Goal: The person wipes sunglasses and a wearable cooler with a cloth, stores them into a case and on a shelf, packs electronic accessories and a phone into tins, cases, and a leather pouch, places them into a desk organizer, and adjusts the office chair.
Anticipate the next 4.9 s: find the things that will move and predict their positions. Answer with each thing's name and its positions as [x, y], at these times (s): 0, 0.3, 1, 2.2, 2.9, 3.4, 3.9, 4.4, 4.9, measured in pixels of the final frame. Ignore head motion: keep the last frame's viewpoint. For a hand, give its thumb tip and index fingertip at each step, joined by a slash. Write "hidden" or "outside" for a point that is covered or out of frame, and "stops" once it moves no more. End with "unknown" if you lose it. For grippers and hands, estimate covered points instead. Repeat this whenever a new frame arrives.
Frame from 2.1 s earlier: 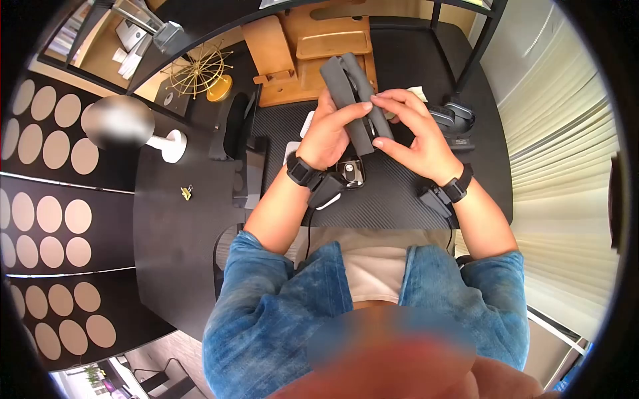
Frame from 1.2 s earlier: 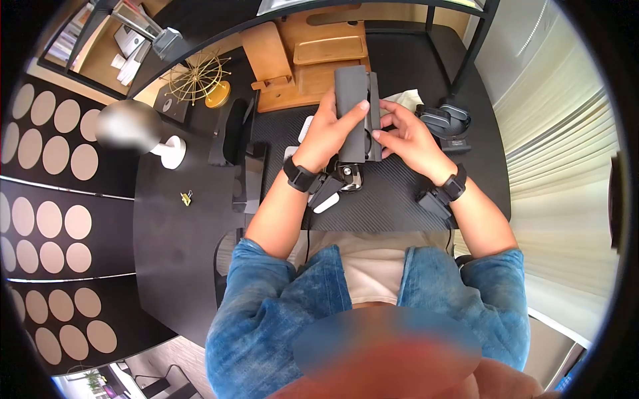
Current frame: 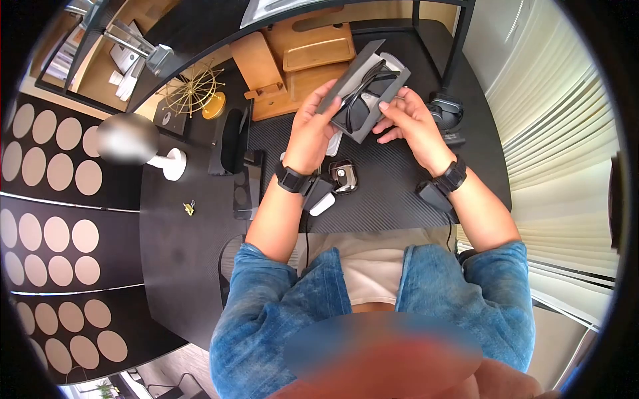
gray folding glasses case: [364, 92] [350, 91] [368, 121] [389, 145] [398, 160] stops
black sunglasses: [365, 95] [357, 100] [387, 92] [420, 67] [413, 75] [370, 121] [342, 112] [344, 109] [311, 45]
pale green cleaning cloth: [392, 101] [392, 101] [392, 101] [392, 101] [392, 101] [392, 101] [385, 105] [385, 108] [366, 31]
left hand: [334, 96]/[340, 84] [312, 89]/[328, 83] [333, 98]/[345, 94] [359, 115]/[362, 115] [374, 133]/[378, 117] [369, 126]/[373, 102] [324, 93]/[346, 104] [325, 95]/[346, 104] [279, 28]/[312, 27]
right hand: [384, 103]/[383, 96] [388, 101]/[394, 89] [400, 96]/[400, 85] [420, 73]/[416, 72] [418, 74]/[411, 68] [385, 125]/[380, 120] [399, 107]/[397, 104] [398, 112]/[399, 111] [373, 21]/[374, 4]

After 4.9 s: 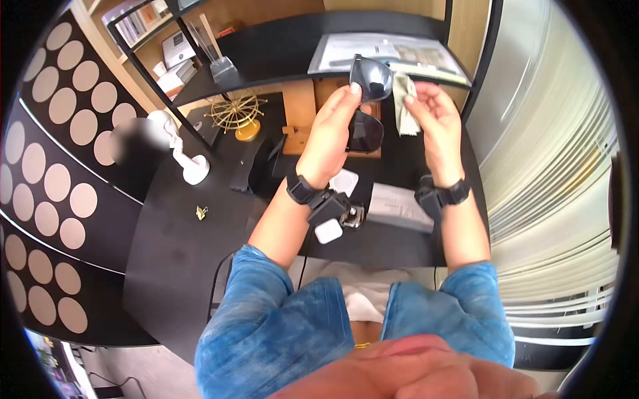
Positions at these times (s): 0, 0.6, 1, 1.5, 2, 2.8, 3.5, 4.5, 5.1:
black sunglasses: [366, 105] [387, 116] [393, 125] [383, 102] [370, 104] [401, 107] [392, 96] [386, 95] [382, 95]
pale green cleaning cloth: [404, 105] [417, 110] [419, 84] [375, 108] [366, 131] [421, 126] [392, 105] [408, 92] [416, 91]
left hand: [351, 86]/[369, 92] [372, 101]/[391, 100] [386, 109]/[406, 109] [363, 102]/[382, 96] [347, 99]/[363, 89] [376, 96]/[388, 87] [372, 100]/[381, 82] [363, 103]/[372, 81] [351, 98]/[362, 81]
right hand: [408, 98]/[411, 85] [427, 101]/[422, 93] [418, 106]/[418, 84] [384, 142]/[373, 126] [377, 159]/[363, 149] [423, 105]/[415, 96] [388, 137]/[387, 117] [402, 122]/[402, 88] [414, 112]/[416, 87]

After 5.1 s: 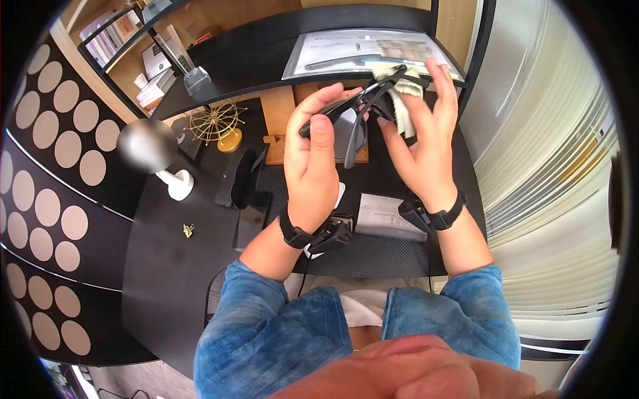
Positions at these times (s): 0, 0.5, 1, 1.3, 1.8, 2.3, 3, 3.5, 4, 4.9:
gray folding glasses case: [389, 216] [389, 216] [389, 216] [389, 216] [389, 216] [392, 213] [358, 158] [338, 130] [338, 128] [353, 128]
black sunglasses: [359, 108] [356, 108] [355, 112] [368, 142] [441, 106] [426, 97] [380, 123] [354, 147] [355, 146] [368, 145]
pale green cleaning cloth: [401, 100] [432, 118] [384, 160] [425, 138] [432, 146] [427, 148] [410, 127] [397, 111] [415, 115] [449, 123]
left hand: [320, 117]/[336, 90] [279, 121]/[313, 88] [284, 114]/[323, 91] [341, 109]/[360, 111] [397, 177]/[382, 144] [378, 182]/[374, 180] [332, 100]/[334, 101] [294, 86]/[309, 92] [295, 85]/[313, 93] [295, 86]/[338, 93]
right hand: [400, 120]/[401, 92] [415, 113]/[407, 97] [382, 133]/[370, 118] [399, 131]/[389, 103] [455, 97]/[452, 79] [445, 97]/[440, 80] [408, 128]/[399, 105] [377, 161]/[368, 136] [379, 153]/[371, 131] [486, 118]/[479, 103]

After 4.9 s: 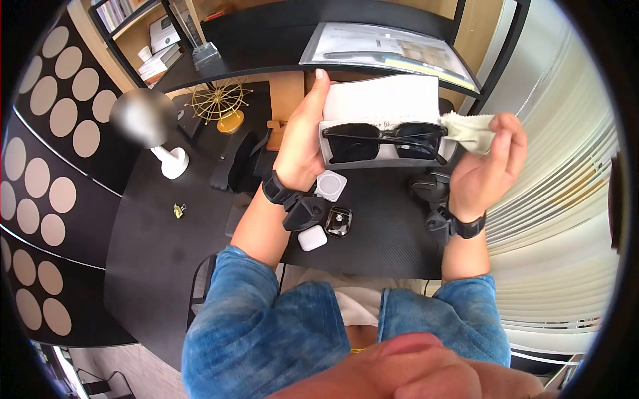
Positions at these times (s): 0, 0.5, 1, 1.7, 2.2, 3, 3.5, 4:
gray folding glasses case: [382, 122] [369, 105] [382, 105] [418, 118] [424, 119] [390, 119] [362, 128] [340, 113]
black sunglasses: [385, 141] [370, 125] [380, 123] hidden hidden hidden hidden hidden
pale green cleaning cloth: [469, 132] [453, 161] [425, 165] [433, 160] [444, 153] [439, 161] [422, 167] [401, 174]
left hand: [320, 71]/[360, 86] [287, 66]/[335, 73] [300, 64]/[342, 65] [354, 99]/[379, 86] [386, 126]/[395, 99] [380, 155]/[384, 113] [354, 147]/[363, 110] [336, 142]/[328, 103]
right hand: [505, 132]/[499, 117] [467, 111]/[451, 89] [427, 112]/[415, 108] [446, 107]/[433, 93] [472, 103]/[450, 79] [440, 118]/[438, 88] [421, 119]/[402, 110] [376, 135]/[383, 113]

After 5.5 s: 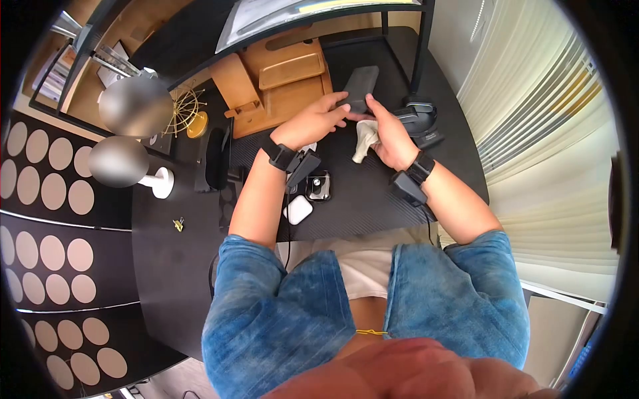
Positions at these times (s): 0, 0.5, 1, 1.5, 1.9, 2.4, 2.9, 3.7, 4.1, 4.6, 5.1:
gray folding glasses case: [360, 90] [358, 93] [357, 97] hidden hidden hidden hidden [290, 116] stops
pale green cleaning cloth: [365, 140] [362, 162] [369, 144] [379, 114] [337, 92] [322, 54] [345, 40] [308, 56] [312, 50] [328, 44] [338, 45]
black wearable neck cooler: [419, 122] [419, 122] [413, 113] [363, 74] [328, 49] [305, 53] [322, 56] [262, 59] [253, 62] [296, 72] [297, 70]
left hand: [348, 107]/[348, 99] [350, 116]/[354, 106] [349, 126]/[349, 111] [359, 127]/[357, 94] [347, 111]/[324, 64] [330, 95]/[294, 57] [351, 120]/[318, 70] [163, 96]/[215, 62] [153, 103]/[200, 73] [192, 87]/[250, 74] [196, 85]/[256, 72]
right hand: [369, 99]/[354, 108] [350, 124]/[353, 119] [396, 138]/[407, 130] [363, 62]/[361, 72] [316, 21]/[304, 28] [338, 42]/[321, 8] [329, 24]/[331, 13] [306, 69]/[311, 50] [304, 56]/[313, 42] [296, 56]/[299, 17] [306, 46]/[307, 20]

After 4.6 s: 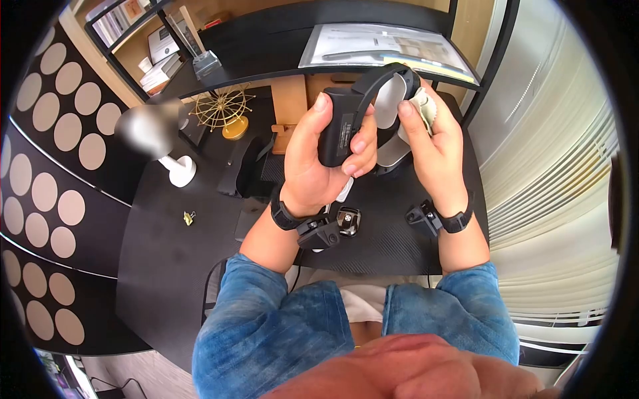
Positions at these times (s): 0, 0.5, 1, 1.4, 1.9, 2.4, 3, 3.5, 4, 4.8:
pale green cleaning cloth: [424, 108] [425, 109] [430, 111] [426, 114] [410, 106] [383, 128] [382, 148] [388, 138] [396, 126] [389, 160]
black wearable neck cooler: [371, 115] [372, 113] [365, 108] [390, 125] [354, 103] [365, 107] [336, 104] [319, 97] [366, 97] [368, 89]
left hand: [313, 94]/[374, 110] [319, 95]/[374, 109] [328, 101]/[361, 109] [371, 120]/[395, 124] [290, 110]/[357, 99] [324, 137]/[352, 106] [258, 152]/[325, 107] [244, 142]/[318, 96] [377, 127]/[370, 96] [384, 113]/[386, 101]
right hand: [401, 108]/[405, 75] [405, 101]/[405, 77] [426, 104]/[432, 72] [414, 107]/[423, 96] [406, 101]/[412, 94] [383, 126]/[389, 115] [391, 110]/[381, 93] [378, 144]/[358, 103] [430, 102]/[400, 95] [380, 147]/[381, 129]

